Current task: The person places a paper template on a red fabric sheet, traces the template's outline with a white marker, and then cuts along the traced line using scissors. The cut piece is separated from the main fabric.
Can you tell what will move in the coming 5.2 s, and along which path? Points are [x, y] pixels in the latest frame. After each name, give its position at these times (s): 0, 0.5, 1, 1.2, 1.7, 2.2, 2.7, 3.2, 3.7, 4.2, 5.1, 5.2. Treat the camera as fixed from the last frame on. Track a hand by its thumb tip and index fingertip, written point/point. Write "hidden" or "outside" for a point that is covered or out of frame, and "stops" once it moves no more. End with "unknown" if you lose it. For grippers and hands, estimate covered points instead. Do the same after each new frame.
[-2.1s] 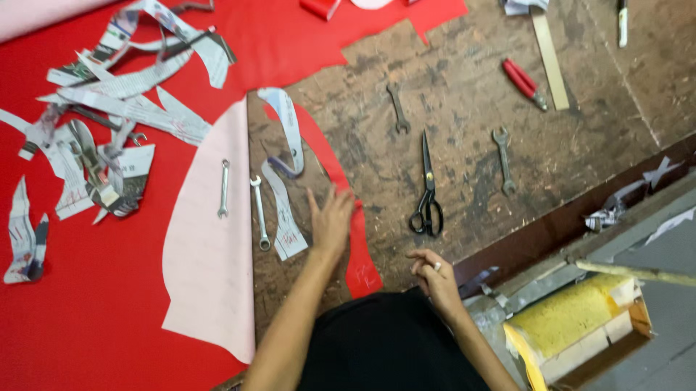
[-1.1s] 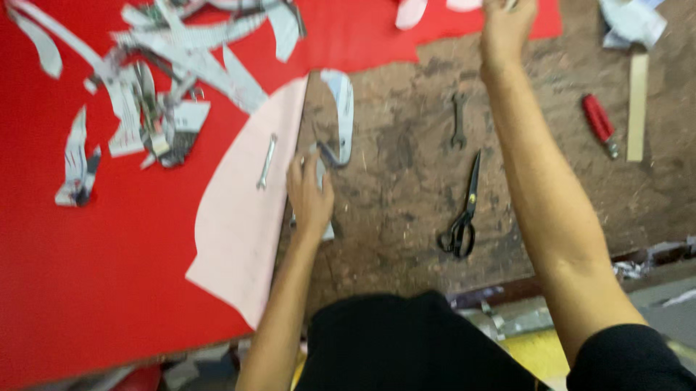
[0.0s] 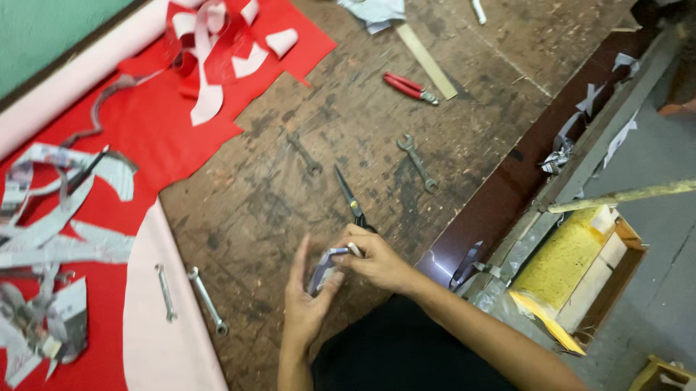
curved blue-and-white paper template: [324, 269] [419, 149] [405, 58] [393, 40] outside [368, 0] outside hidden hidden hidden hidden hidden
white marker: [355, 250] [438, 88] outside outside outside outside [422, 119] [411, 166] [398, 185] [376, 204] [274, 209] [285, 189]
large silver combination wrench: [208, 301] [208, 301] [208, 301] [208, 301] [208, 301] [208, 301] [208, 301] [208, 301] [208, 301] [208, 301] [269, 205] [275, 186]
large dark open-end wrench: [418, 163] [418, 163] [418, 163] [418, 163] [418, 163] [418, 163] [418, 163] [411, 150] [386, 170] [384, 178] stops
black scissors: [355, 209] [355, 209] [355, 209] [355, 209] [355, 209] [355, 209] [355, 209] [355, 209] [355, 209] [361, 191] stops
large red fabric sheet: [92, 234] [92, 234] [92, 234] [92, 234] [92, 234] [92, 234] [92, 234] [92, 234] [92, 234] outside outside outside
left hand: [336, 273]/[303, 236] [425, 145]/[395, 127] [413, 57]/[380, 57] [390, 26]/[359, 21] outside [354, 7]/outside [401, 177]/[387, 163] [358, 298]/[343, 295] [198, 381]/[169, 390] [208, 365]/[167, 387] [297, 346]/[276, 347] [304, 346]/[288, 342]
right hand: [337, 259]/[330, 255] [418, 94]/[417, 92] outside/[376, 3] outside outside outside [417, 124]/[406, 122] [407, 176]/[392, 162] [387, 190]/[396, 160] [368, 211]/[375, 181] [275, 213]/[266, 194] [287, 194]/[277, 175]

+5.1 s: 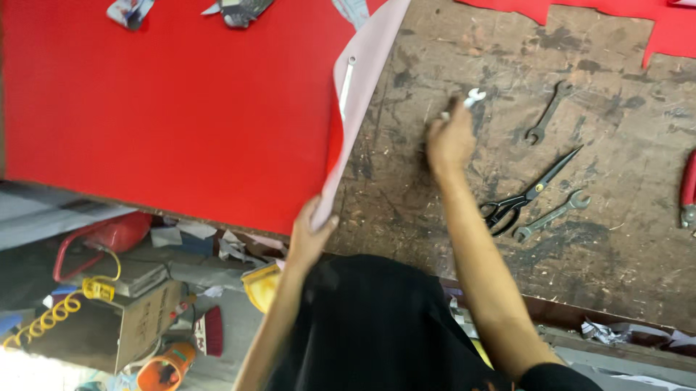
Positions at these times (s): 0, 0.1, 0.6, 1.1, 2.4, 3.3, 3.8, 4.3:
white marker: [445, 115] [472, 113] hidden hidden [428, 169] [446, 192] [365, 172] [358, 168]
large silver combination wrench: [459, 115] [484, 107] [487, 117] stops
small silver combination wrench: [346, 87] [346, 87] [346, 87] [387, 92] [506, 149] stops
large red fabric sheet: [179, 103] [190, 104] [202, 79] [212, 85] [231, 92] [235, 78] [233, 66] [233, 66]
left hand: [334, 218]/[319, 198] [337, 224]/[329, 206] [343, 229]/[345, 213] [369, 236]/[366, 200] [238, 157]/[231, 144] [154, 134]/[138, 117] outside [229, 27]/[221, 18]
right hand: [441, 119]/[458, 97] [467, 118]/[485, 96] [378, 111]/[393, 93] [376, 115]/[395, 97] [415, 161]/[426, 164] [435, 182]/[443, 182] [366, 165]/[373, 152] [361, 163]/[368, 151]

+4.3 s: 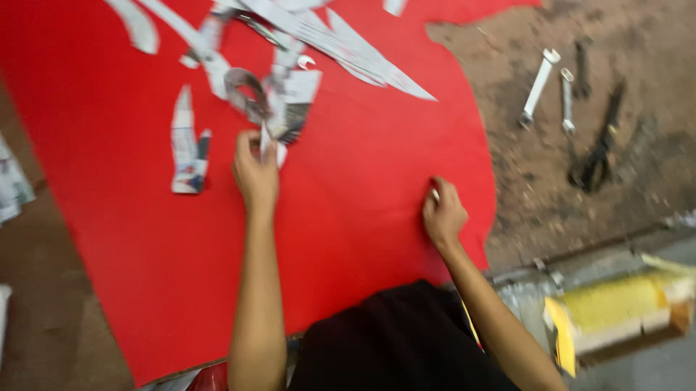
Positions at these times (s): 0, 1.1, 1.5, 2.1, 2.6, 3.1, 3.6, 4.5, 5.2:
white marker: [435, 195] [464, 237] [469, 227] [468, 232] [454, 172] [474, 196] [472, 199] [469, 208] [469, 207]
long curved newspaper template: [256, 109] [427, 178] [435, 146] [411, 143] [421, 149] [447, 151] [446, 159] [451, 156] [443, 158]
long pointed newspaper template: [337, 49] [337, 49] [337, 49] [288, 36] [328, 48] [302, 28] [330, 36] stops
left hand: [273, 141]/[263, 137] [421, 148]/[413, 106] [394, 73]/[401, 32] [346, 72]/[333, 39] [395, 127]/[387, 95] [357, 63]/[334, 36] [428, 114]/[425, 75] [452, 152]/[456, 112] [416, 63]/[411, 49]
right hand: [434, 190]/[436, 176] [448, 232]/[447, 233] [457, 219]/[455, 226] [456, 226]/[465, 219] [438, 177]/[445, 170] [459, 192]/[465, 190] [458, 197]/[467, 188] [461, 207]/[465, 187] [463, 211]/[463, 189]

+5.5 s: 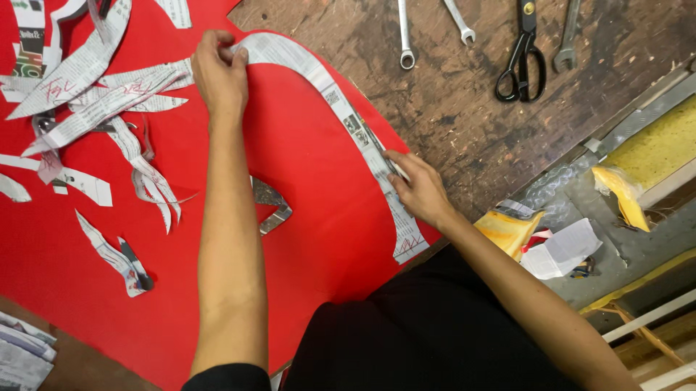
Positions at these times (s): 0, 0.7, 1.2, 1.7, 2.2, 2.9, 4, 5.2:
white marker: [399, 171] [394, 174] [398, 178] [409, 193] [450, 205] hidden hidden hidden
left hand: [242, 50]/[231, 45] [365, 128]/[350, 87] [361, 129]/[330, 87] [348, 121]/[312, 80] [341, 119]/[305, 81] [365, 150]/[345, 110] [206, 69]/[169, 53] [246, 75]/[222, 60]
right hand: [391, 177]/[387, 152] [389, 181]/[384, 155] [391, 184]/[387, 158] [403, 196]/[399, 171] [432, 206]/[437, 181] [419, 225]/[415, 199] [399, 201]/[392, 171] [402, 204]/[394, 172]

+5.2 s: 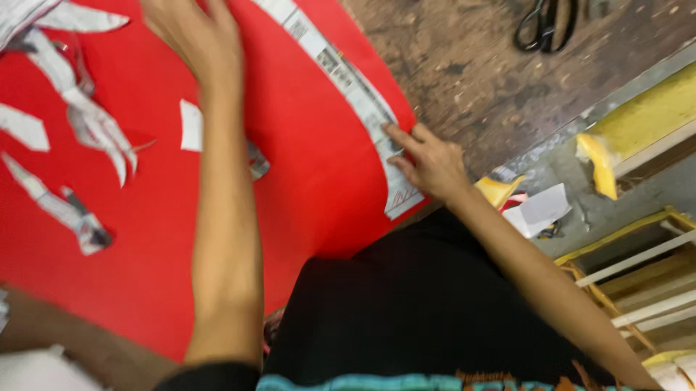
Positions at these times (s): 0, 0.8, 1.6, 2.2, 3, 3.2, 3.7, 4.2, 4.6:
large silver combination wrench: outside outside hidden hidden hidden hidden [401, 142] [400, 152] [400, 152]
long curved newspaper template: [335, 67] [336, 64] [331, 62] [338, 75] [342, 69] [350, 77] [370, 97] [368, 89] [345, 62]
left hand: outside [359, 92]/[322, 38] [312, 22]/outside [379, 149]/[379, 120] [403, 190]/[399, 140] [401, 190]/[398, 140] [404, 187]/[388, 127] [404, 185]/[383, 128] [370, 96]/[354, 51]
right hand: [392, 162]/[386, 125] [404, 195]/[398, 159] [407, 202]/[399, 165] [407, 204]/[402, 165] unknown

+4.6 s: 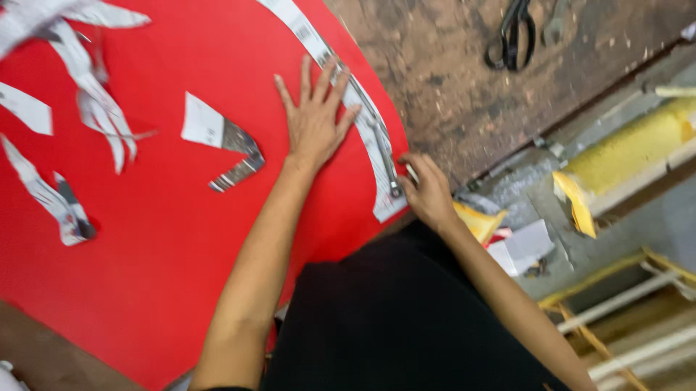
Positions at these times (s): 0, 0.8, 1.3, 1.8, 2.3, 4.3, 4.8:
white marker: [412, 174] [421, 149] [418, 123] hidden hidden hidden [442, 28]
long curved newspaper template: [339, 78] [333, 74] [331, 77] [326, 70] stops
left hand: [360, 109]/[348, 69] outside outside outside [275, 27]/outside [343, 96]/[317, 59] [319, 60]/[282, 22]
right hand: [400, 177]/[402, 160] [407, 154]/[408, 139] [401, 124]/[404, 109] [333, 57]/[324, 27] [317, 55]/[293, 23] [458, 5]/outside [426, 34]/[436, 25]

